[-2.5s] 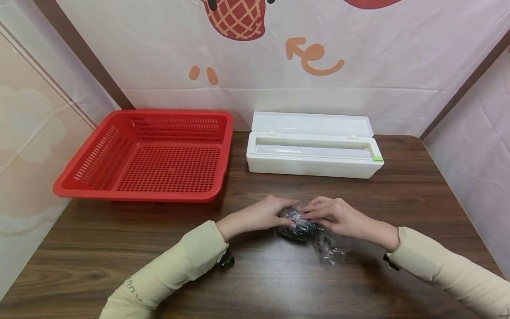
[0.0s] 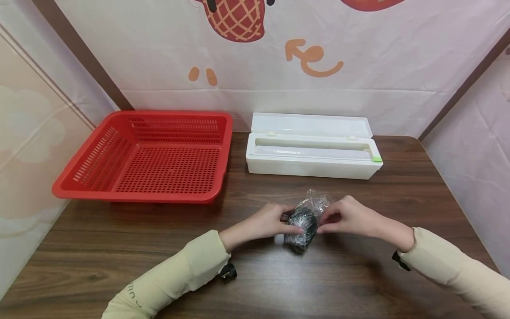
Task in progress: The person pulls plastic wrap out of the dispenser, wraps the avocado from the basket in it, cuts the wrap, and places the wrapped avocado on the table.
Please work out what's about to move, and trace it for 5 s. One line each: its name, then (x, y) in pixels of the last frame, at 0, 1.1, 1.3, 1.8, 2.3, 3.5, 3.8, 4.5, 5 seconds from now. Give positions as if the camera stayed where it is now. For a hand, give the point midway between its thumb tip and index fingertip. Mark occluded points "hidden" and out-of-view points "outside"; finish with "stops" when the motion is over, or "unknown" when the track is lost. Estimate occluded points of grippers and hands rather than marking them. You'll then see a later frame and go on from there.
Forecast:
left hand: (290, 219) (281, 215) (283, 213) (285, 212) (286, 214) (284, 208) stops
right hand: (309, 229) (292, 218) (291, 212) (291, 207) (293, 199) (291, 195) (291, 192) (289, 191) (287, 194)

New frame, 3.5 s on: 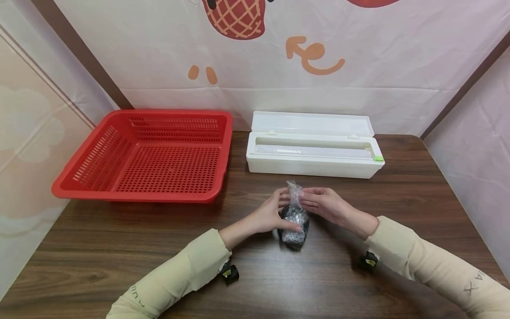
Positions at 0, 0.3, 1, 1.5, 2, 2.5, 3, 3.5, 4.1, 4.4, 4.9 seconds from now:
left hand: (284, 208) (284, 207) (284, 207) (285, 209) (287, 211) (288, 210) (288, 211) (288, 210) (285, 210) (283, 211) (279, 222)
right hand: (291, 194) (292, 191) (290, 190) (288, 194) (288, 200) (290, 211) (288, 216) (292, 214) (292, 215) stops

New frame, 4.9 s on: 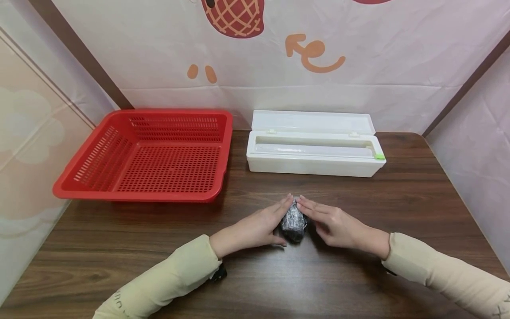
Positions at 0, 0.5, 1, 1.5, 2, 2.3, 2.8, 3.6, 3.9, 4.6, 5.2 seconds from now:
avocado in plastic wrap: (294, 222) (292, 217) (294, 214) (299, 209) (307, 203) (319, 200) (335, 197) (352, 201) stops
left hand: (280, 221) (278, 212) (279, 207) (286, 206) (293, 198) (302, 192) (317, 191) (334, 196) (336, 203) (336, 204) (331, 196)
right hand: (296, 216) (291, 213) (291, 210) (298, 208) (309, 199) (321, 195) (335, 193) (351, 197) (350, 196) (350, 196) (353, 193)

